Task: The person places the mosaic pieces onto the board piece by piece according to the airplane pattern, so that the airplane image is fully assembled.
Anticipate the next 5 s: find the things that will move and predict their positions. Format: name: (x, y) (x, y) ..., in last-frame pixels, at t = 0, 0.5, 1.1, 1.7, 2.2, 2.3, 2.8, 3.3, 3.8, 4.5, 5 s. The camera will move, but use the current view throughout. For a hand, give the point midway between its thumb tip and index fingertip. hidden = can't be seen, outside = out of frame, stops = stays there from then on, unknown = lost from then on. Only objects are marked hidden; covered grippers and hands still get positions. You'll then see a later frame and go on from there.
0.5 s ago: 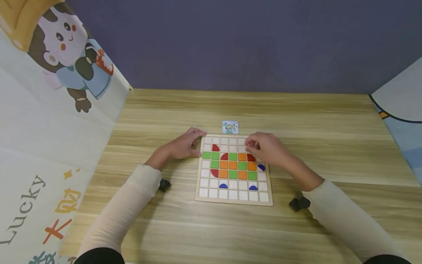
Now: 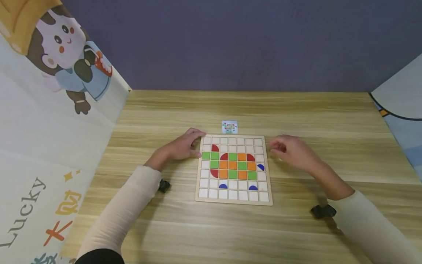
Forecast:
white round eye piece with black dot: (282, 157) (282, 157) (282, 156) (284, 156) (279, 151) (277, 151) (265, 148) (250, 144) (235, 144) (216, 144) (209, 144)
right hand: (273, 150) (286, 156) (285, 158) (287, 158) (283, 150) (280, 148) (270, 147) (253, 143) (237, 144) (219, 142) (212, 143)

